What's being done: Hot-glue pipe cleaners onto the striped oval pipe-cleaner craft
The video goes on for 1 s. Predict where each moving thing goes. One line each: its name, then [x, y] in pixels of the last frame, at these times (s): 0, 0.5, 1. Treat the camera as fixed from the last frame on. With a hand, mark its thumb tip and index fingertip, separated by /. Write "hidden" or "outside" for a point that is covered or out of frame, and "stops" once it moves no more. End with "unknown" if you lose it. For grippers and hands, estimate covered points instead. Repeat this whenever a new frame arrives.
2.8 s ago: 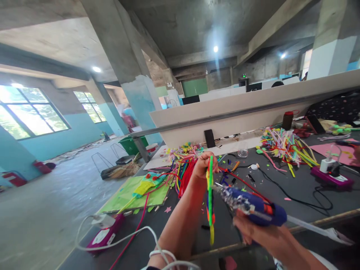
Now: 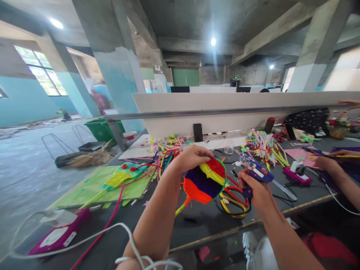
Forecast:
striped oval pipe-cleaner craft: [204, 180] [216, 200] [216, 192]
left hand: [211, 160]/[215, 159] [227, 182]/[233, 183] [226, 173]/[230, 171]
right hand: [240, 173]/[241, 177] [239, 177]/[240, 176] [245, 171]/[245, 170]

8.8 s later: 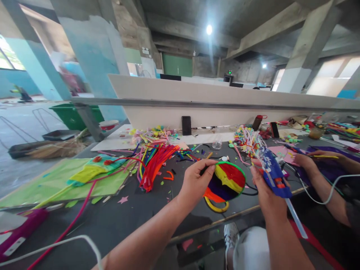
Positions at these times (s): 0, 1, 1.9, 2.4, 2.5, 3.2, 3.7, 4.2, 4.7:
striped oval pipe-cleaner craft: [226, 181] [211, 197] [201, 181] [189, 174] [188, 174] [190, 176] [194, 176] [197, 176] [193, 174]
blue hot glue gun: [271, 170] [220, 178] [242, 173] [228, 184] [227, 184] [229, 188] [229, 191] [227, 193] [231, 190]
left hand: [213, 167]/[217, 165] [204, 188]/[210, 182] [195, 172]/[198, 171] [179, 164]/[180, 164] [177, 164]/[178, 164] [180, 166]/[181, 166] [184, 168]/[185, 167] [187, 169]/[189, 168] [180, 168]/[181, 166]
right hand: [254, 168]/[254, 163] [218, 184]/[215, 181] [227, 174]/[226, 175] [214, 187]/[215, 187] [214, 188]/[214, 187] [213, 186]/[216, 193] [216, 189]/[219, 197] [216, 190]/[216, 194] [220, 187]/[223, 195]

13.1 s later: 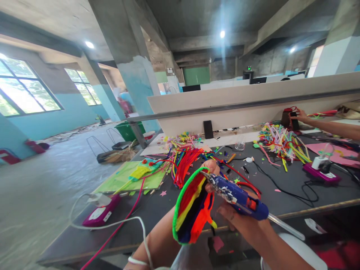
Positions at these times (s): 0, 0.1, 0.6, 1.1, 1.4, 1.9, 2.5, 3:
striped oval pipe-cleaner craft: hidden hidden [189, 207] [191, 201] [192, 197] [216, 167] [217, 170] [224, 180]
blue hot glue gun: [236, 197] [236, 195] [236, 195] [235, 195] [250, 185] [247, 182] [245, 178] [261, 177]
right hand: [214, 207]/[229, 213] [215, 206]/[229, 213] [216, 205]/[228, 212] [216, 206]/[228, 212] [232, 189]/[239, 202] unknown

